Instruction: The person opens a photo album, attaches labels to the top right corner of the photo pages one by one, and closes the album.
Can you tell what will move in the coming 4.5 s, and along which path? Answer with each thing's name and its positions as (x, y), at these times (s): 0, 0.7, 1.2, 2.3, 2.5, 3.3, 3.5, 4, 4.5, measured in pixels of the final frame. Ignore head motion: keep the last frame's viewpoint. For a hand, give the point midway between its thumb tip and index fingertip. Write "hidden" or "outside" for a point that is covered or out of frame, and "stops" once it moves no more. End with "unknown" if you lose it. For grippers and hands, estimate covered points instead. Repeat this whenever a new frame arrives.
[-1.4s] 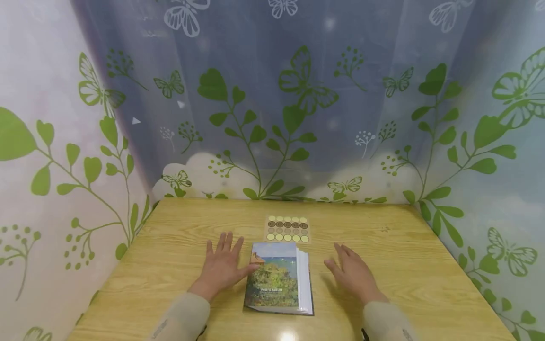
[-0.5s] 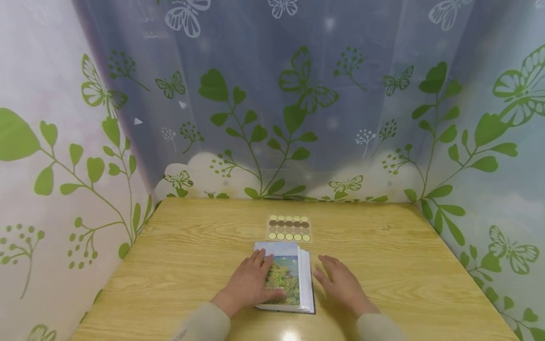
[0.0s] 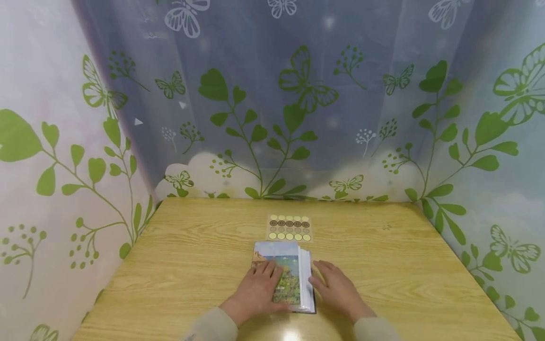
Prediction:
photo album: (282, 278) (281, 276) (279, 274) (259, 272) (254, 272) stops
left hand: (288, 280) (283, 274) (273, 264) (205, 269) (202, 277) (266, 272) (280, 279) (282, 281) (276, 273)
right hand: (310, 263) (299, 269) (296, 267) unknown

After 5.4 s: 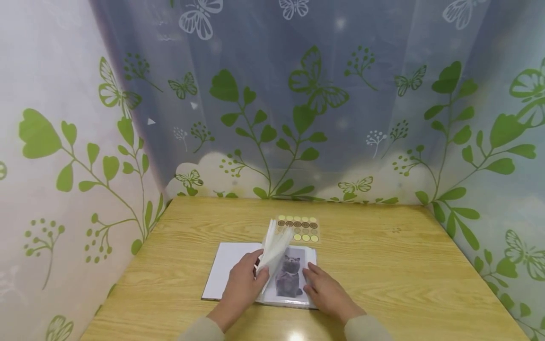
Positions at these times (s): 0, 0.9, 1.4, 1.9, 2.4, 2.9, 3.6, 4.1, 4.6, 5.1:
photo album: (262, 272) (268, 272) (279, 275) (281, 276) (282, 277) (285, 281) stops
left hand: (266, 254) (224, 271) (235, 282) (259, 271) (256, 279) (256, 283) (270, 240) (274, 221) (277, 228) (278, 237)
right hand: (303, 273) (305, 273) (316, 275) (313, 269) (313, 275) (317, 277) (328, 244) (322, 231) (318, 232) (317, 236)

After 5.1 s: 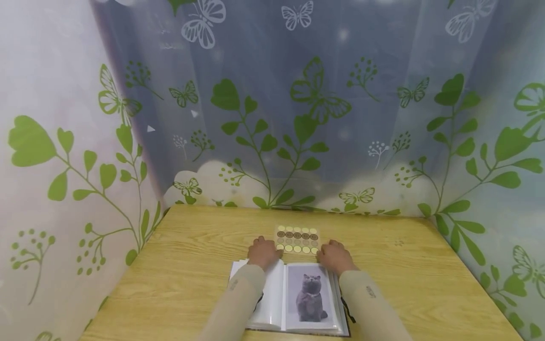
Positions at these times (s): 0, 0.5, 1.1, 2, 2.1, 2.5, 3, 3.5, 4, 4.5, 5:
sheet of round stickers: (297, 241) (297, 236) (299, 233) (300, 222) (300, 222) (299, 220) (304, 228) (304, 239) (302, 241) (297, 254) (289, 250)
left hand: (277, 247) (285, 247) (284, 243) (277, 233) (276, 228) (280, 230) (280, 235) (280, 244) (285, 247) (284, 256) (286, 258)
right hand: (318, 247) (311, 246) (306, 247) (311, 233) (313, 234) (316, 237) (324, 249) (324, 255) (334, 247) (312, 244) (290, 254)

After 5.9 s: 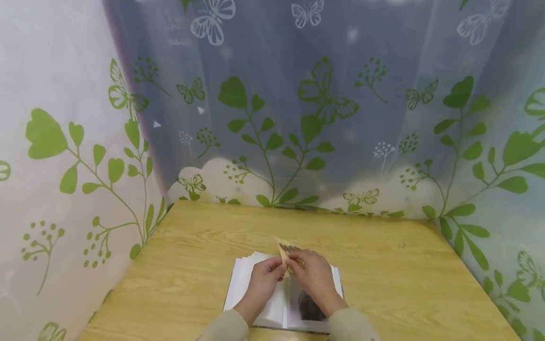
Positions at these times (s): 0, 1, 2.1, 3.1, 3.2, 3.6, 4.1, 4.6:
sheet of round stickers: (289, 253) (287, 256) (291, 251) (277, 236) (277, 237) (282, 243) stops
round tan sticker: (287, 259) (291, 256) (327, 254) (340, 264) (340, 264) (339, 265) stops
left hand: (287, 259) (287, 258) (276, 249) (260, 229) (259, 228) (265, 232) (283, 250) (297, 281)
right hand: (287, 254) (290, 253) (317, 245) (330, 256) stops

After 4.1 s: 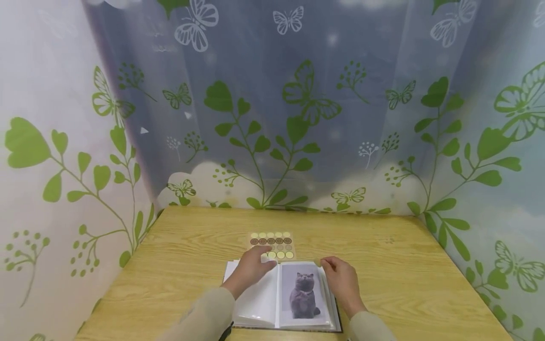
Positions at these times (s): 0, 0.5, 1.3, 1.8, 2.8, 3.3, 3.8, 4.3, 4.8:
round tan sticker: (319, 261) (319, 262) (318, 264) (316, 264) (311, 269) (311, 271) hidden hidden hidden
left hand: (273, 251) (287, 280) (288, 295) stops
right hand: (320, 257) (318, 257) (319, 258) (317, 258) (310, 264) (309, 270) (303, 275) (307, 276) (305, 272)

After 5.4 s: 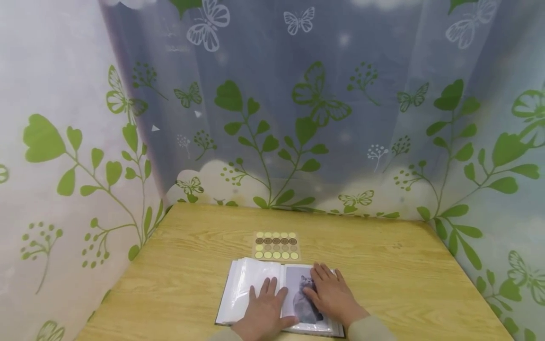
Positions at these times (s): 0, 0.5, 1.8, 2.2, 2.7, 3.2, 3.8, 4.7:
right hand: (306, 273) (304, 274) (312, 276) (311, 275) (304, 273) (311, 276) (313, 278) (325, 277)

